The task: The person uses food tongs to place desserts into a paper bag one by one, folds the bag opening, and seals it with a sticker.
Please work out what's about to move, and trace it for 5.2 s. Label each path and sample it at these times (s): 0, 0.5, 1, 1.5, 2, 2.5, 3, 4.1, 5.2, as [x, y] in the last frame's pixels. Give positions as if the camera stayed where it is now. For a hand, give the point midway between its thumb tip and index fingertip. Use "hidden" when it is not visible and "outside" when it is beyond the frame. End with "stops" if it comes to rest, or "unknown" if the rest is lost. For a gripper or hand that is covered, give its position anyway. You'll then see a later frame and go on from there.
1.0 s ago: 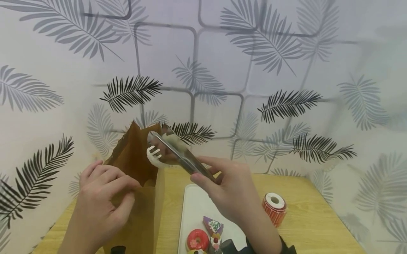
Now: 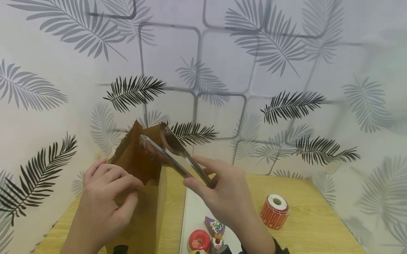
metal food tongs: [176, 157] [197, 166] [208, 173] [217, 183] [225, 190] [228, 196] [228, 205] [230, 216] [230, 220]
right hand: [189, 167] [207, 173] [218, 181] [225, 189] [232, 194] [235, 197] [236, 205] [238, 219] [235, 220]

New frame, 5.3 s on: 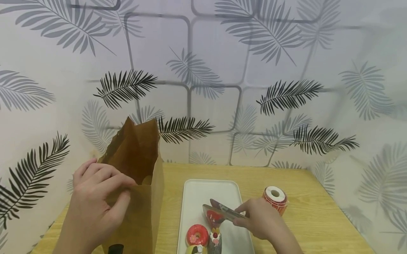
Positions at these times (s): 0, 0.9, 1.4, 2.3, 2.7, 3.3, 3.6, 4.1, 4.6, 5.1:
metal food tongs: [226, 213] [230, 197] [234, 187] [227, 169] [210, 160] [183, 154] [172, 158] [174, 161] [189, 153] [202, 178]
purple cake slice: [214, 217] [215, 197] [215, 182] [205, 161] [185, 152] [153, 143] [141, 149] hidden hidden hidden
right hand: [232, 213] [236, 198] [239, 191] [235, 177] [219, 170] [198, 165] [188, 168] [191, 169] [205, 161] [209, 183]

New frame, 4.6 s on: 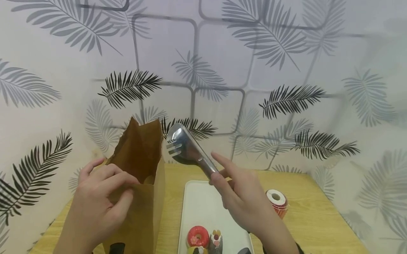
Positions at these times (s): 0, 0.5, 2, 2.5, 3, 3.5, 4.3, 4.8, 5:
metal food tongs: [195, 154] [207, 179] [219, 198] [218, 204] [217, 211] [215, 216] stops
right hand: [210, 163] [214, 184] [227, 199] [226, 204] [224, 208] [223, 213] [222, 218] stops

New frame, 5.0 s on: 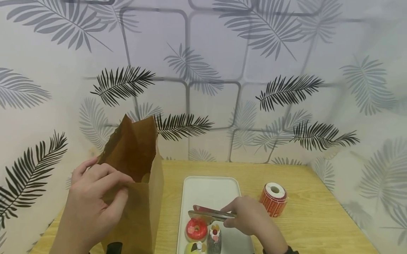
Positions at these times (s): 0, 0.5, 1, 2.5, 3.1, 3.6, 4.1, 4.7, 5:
metal food tongs: [213, 214] [213, 207] [217, 198] [219, 160] [206, 144] [176, 142] [165, 148] [175, 151] [182, 153]
red glazed donut: [196, 229] [194, 219] [196, 207] [191, 165] [172, 150] [139, 150] [129, 160] hidden hidden
right hand: [221, 212] [221, 207] [226, 199] [228, 164] [216, 152] [191, 149] [179, 155] [189, 159] [195, 160]

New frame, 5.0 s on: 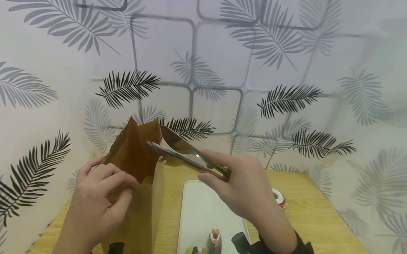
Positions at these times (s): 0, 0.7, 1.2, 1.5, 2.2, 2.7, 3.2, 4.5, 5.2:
metal food tongs: [189, 155] [209, 162] [216, 171] [222, 177] [232, 192] [236, 201] [238, 212] [237, 238] [235, 245]
right hand: [201, 163] [218, 168] [225, 173] [230, 179] [238, 193] [242, 202] [244, 211] [243, 235] [243, 241]

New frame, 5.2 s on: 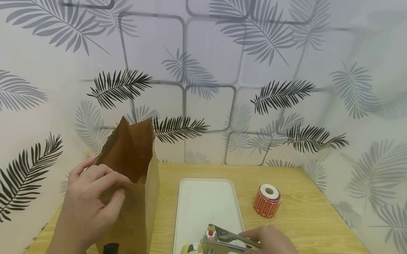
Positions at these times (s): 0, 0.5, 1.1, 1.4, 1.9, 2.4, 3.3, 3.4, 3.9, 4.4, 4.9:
metal food tongs: [230, 241] [233, 234] [237, 212] [235, 202] [231, 189] [225, 181] [204, 169] [201, 168] [188, 163] [175, 160] [166, 163]
dark cake slice with cream and cherry: [210, 238] [213, 229] [217, 203] [216, 193] [210, 179] [202, 171] [178, 158] [176, 157] [160, 152] [142, 148] [134, 152]
right hand: [238, 238] [239, 231] [241, 212] [240, 204] [237, 191] [231, 185] [214, 174] [212, 173] [201, 169] [188, 166] [181, 167]

